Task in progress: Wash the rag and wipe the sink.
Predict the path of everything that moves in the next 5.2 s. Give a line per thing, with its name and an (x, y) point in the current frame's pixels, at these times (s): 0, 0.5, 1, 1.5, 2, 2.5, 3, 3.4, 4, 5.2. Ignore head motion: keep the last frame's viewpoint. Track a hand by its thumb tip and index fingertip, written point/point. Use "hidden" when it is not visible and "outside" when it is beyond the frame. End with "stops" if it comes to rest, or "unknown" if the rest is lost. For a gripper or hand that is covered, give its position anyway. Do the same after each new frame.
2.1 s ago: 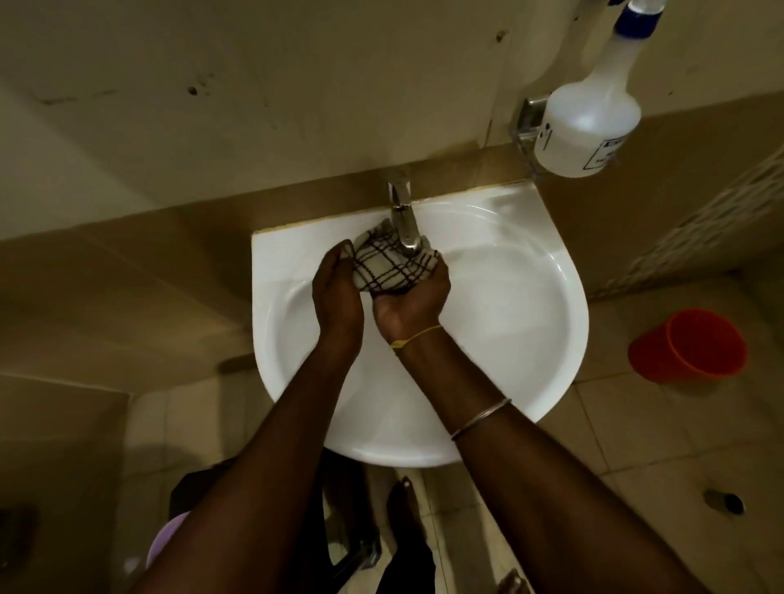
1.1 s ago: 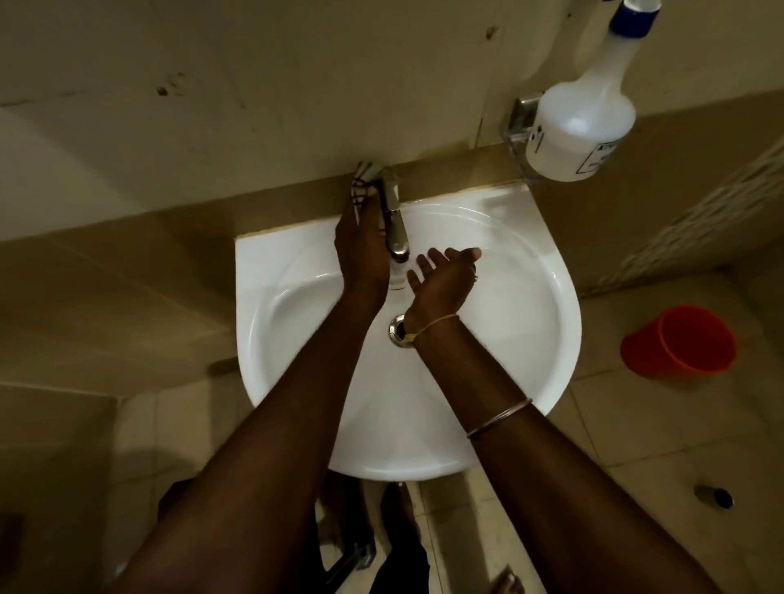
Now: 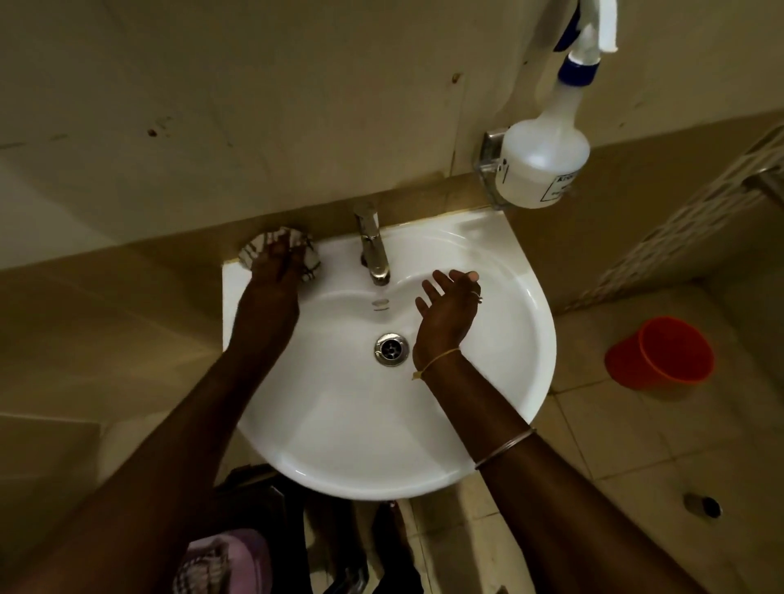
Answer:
checkered rag: (279, 251) (326, 278) (335, 274) (418, 254) (461, 268) (404, 298) (330, 303) (268, 344) (290, 395) (486, 373)
left hand: (306, 269)/(306, 240) (381, 307)/(365, 265) (323, 319)/(322, 280) (408, 328)/(416, 289) (438, 296)/(452, 273) (380, 333)/(400, 302) (300, 335)/(320, 314) (253, 364)/(272, 333) (299, 437)/(300, 411) (527, 416)/(514, 405)
right hand: (470, 277)/(444, 274) (397, 291)/(393, 275) (339, 332)/(328, 305) (429, 287)/(423, 274) (451, 307)/(457, 268) (382, 330)/(393, 316) (313, 337)/(318, 333) (268, 347)/(275, 348) (289, 400)/(303, 378) (480, 386)/(477, 365)

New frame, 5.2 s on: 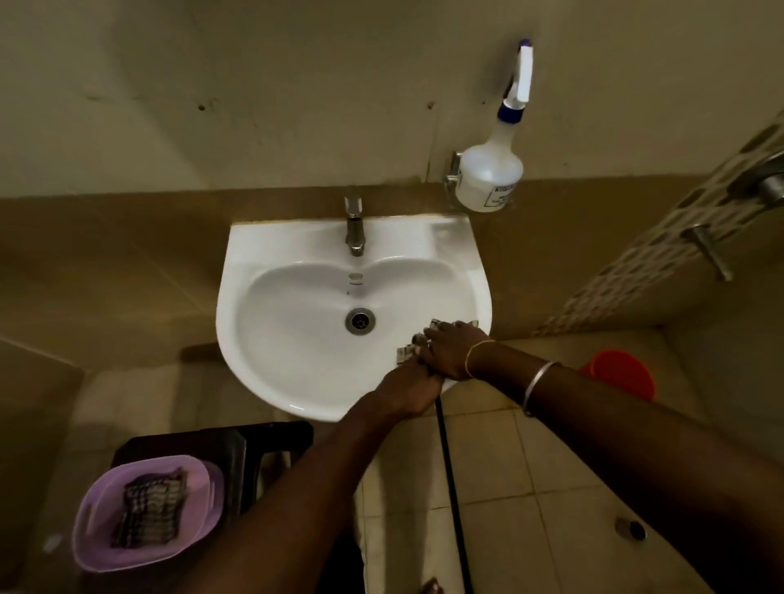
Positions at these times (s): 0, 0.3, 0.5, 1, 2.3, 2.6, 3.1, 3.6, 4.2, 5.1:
checkered rag: (429, 339) (447, 309) (439, 287) (385, 290) (326, 382) (337, 391) (331, 402) (293, 343) (284, 272) (236, 237)
left hand: (452, 371)/(448, 369) (459, 347)/(452, 325) (449, 329)/(435, 304) (385, 336)/(374, 326) (308, 392)/(314, 394) (322, 404)/(332, 402) (322, 427)/(329, 403) (277, 333)/(274, 314) (260, 265)/(262, 257) (194, 286)/(205, 279)
right hand: (422, 348)/(426, 337) (447, 340)/(441, 330) (438, 323)/(429, 297) (379, 324)/(373, 298) (316, 408)/(328, 381) (328, 413)/(347, 400) (340, 422)/(332, 386) (294, 334)/(293, 324) (286, 277)/(288, 266) (215, 273)/(224, 244)

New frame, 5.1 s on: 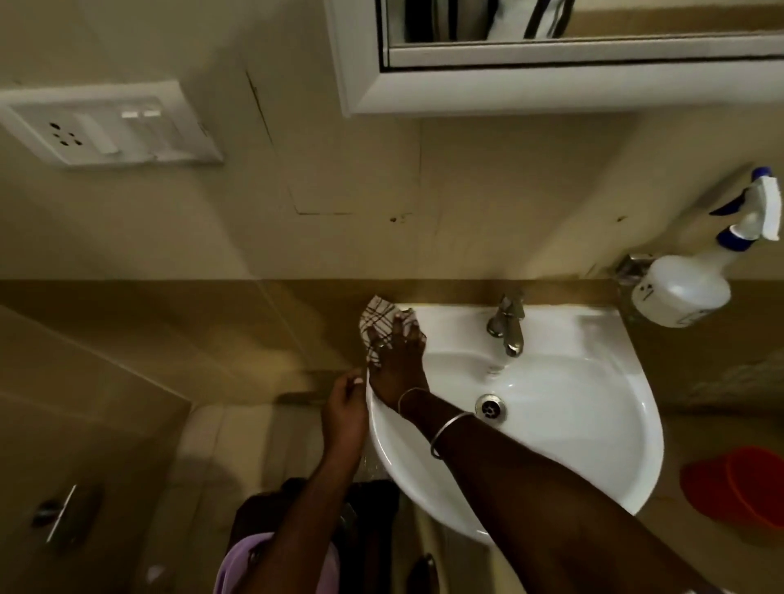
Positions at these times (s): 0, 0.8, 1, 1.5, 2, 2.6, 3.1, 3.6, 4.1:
checkered rag: (387, 325) (407, 484) (443, 521) (553, 563) (653, 492) (633, 382) (533, 329) (586, 362) (570, 460)
left hand: (357, 380)/(364, 371) (392, 507)/(399, 474) (431, 548)/(438, 505) (545, 574)/(535, 539) (663, 529)/(630, 500) (598, 436)/(604, 425) (509, 429)/(509, 411) (514, 438)/(513, 418) (475, 435)/(482, 422)
right hand: (369, 362)/(373, 329) (420, 528)/(402, 477) (466, 561)/(445, 533) (587, 571)/(540, 519) (653, 517)/(653, 467) (598, 416)/(630, 373) (532, 363)/(523, 328) (597, 400)/(583, 361) (555, 495)/(547, 457)

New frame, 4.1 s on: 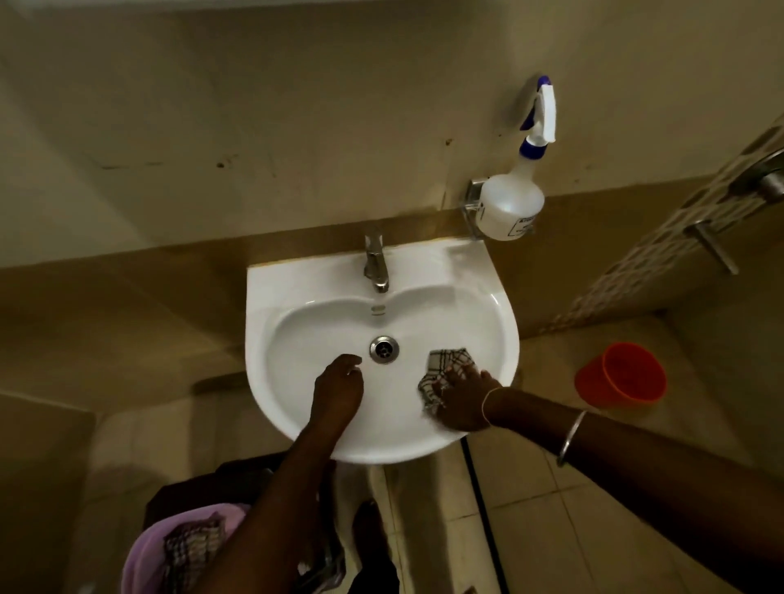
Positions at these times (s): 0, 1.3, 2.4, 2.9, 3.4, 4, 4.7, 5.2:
checkered rag: (445, 376) (397, 324) (347, 396) (366, 382) (392, 424) (442, 458) (385, 451) (270, 523)
left hand: (351, 371)/(360, 359) (266, 336)/(276, 320) (321, 391)/(324, 376) (328, 357)/(359, 384) (354, 381)/(391, 377) (397, 413)/(414, 417) (353, 468)/(369, 431) (239, 510)/(281, 488)
right hand: (430, 408)/(428, 379) (339, 330)/(385, 323) (337, 398)/(362, 409) (386, 395)/(369, 389) (411, 431)/(413, 408) (457, 443)/(437, 431) (453, 392)/(469, 363) (264, 499)/(257, 478)

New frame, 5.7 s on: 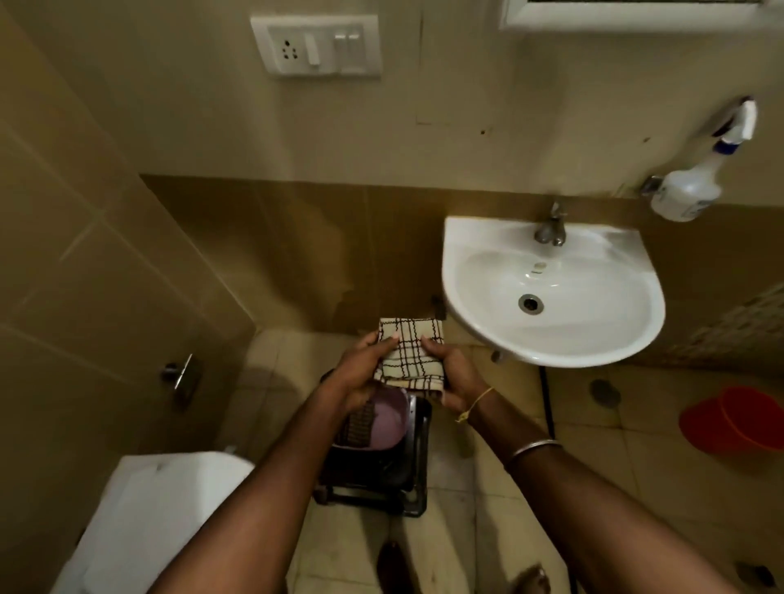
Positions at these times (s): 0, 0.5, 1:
checkered rag: (410, 354) (377, 396) (374, 414)
left hand: (400, 342)/(404, 339) (365, 391)/(360, 379) (366, 419)/(369, 403)
right hand: (420, 343)/(400, 346) (379, 392)/(391, 389) (384, 414)/(387, 402)

